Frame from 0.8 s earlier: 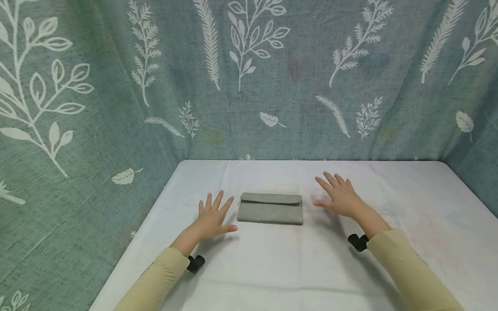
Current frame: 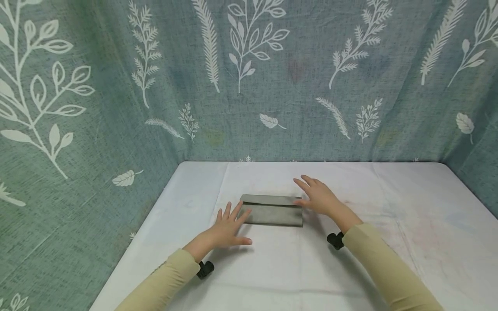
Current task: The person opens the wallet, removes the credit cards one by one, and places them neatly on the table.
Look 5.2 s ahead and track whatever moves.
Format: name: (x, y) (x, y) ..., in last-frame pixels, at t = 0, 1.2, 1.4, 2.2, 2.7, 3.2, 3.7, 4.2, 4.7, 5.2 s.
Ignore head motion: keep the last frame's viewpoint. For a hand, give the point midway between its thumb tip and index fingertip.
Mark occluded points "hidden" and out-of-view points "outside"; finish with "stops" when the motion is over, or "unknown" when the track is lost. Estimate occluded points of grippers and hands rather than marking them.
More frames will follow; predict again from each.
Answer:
left hand: (242, 224) (246, 233) (246, 233) unknown
right hand: (285, 190) (265, 199) (262, 200) (258, 201) (257, 203) (257, 203) (258, 201) (259, 200) (263, 198) (268, 193)

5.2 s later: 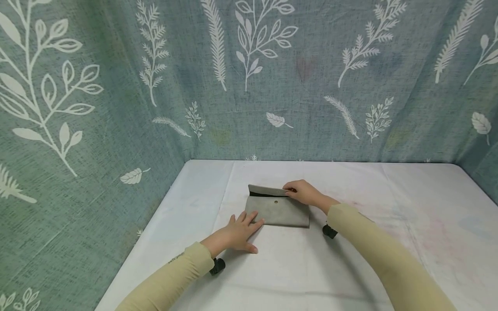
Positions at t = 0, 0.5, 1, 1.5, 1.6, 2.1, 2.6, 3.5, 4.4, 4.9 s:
right hand: (274, 192) (283, 188) (291, 185) (295, 190) stops

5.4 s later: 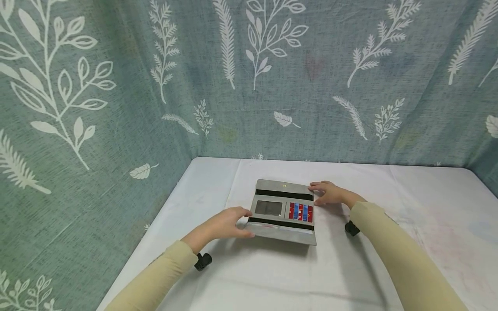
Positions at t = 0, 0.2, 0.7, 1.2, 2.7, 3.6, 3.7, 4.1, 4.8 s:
gray trifold wallet: (283, 212) (283, 213) (282, 217) (283, 218) (292, 217) stops
left hand: (244, 225) (243, 226) (244, 235) (245, 237) (256, 237) (255, 231) (255, 226) (255, 219) unknown

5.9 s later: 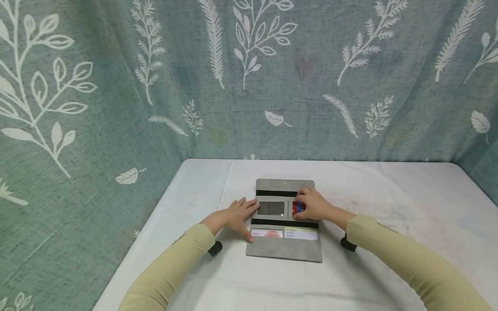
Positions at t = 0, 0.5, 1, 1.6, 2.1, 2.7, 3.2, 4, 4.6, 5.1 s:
red VIP card: (296, 208) (297, 209) (299, 209) (300, 209) (300, 209) (300, 209) (300, 209) (304, 209) (306, 209) (308, 210)
right hand: (284, 209) (288, 209) (291, 209) (295, 210) (296, 209) (295, 208) (293, 208) (301, 205) (305, 207) (308, 207)

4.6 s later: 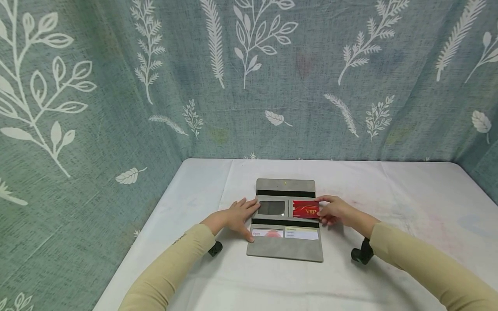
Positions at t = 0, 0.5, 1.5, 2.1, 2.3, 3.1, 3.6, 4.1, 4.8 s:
red VIP card: (307, 209) (308, 209) (328, 208) (334, 199) (335, 195) (335, 185) stops
right hand: (306, 207) (308, 207) (331, 204) (337, 196) (339, 192) (338, 181) (339, 181) (339, 185) (336, 187)

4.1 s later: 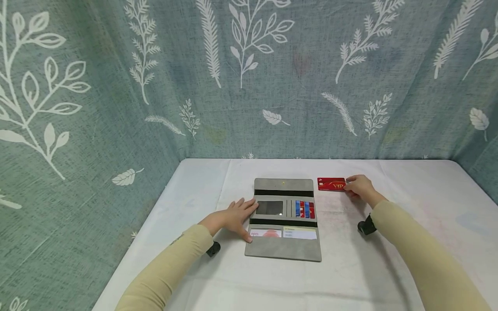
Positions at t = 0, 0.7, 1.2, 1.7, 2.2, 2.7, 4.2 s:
right hand: (337, 184) (334, 186) (334, 186) (333, 184) (320, 192) (302, 201) (288, 202)

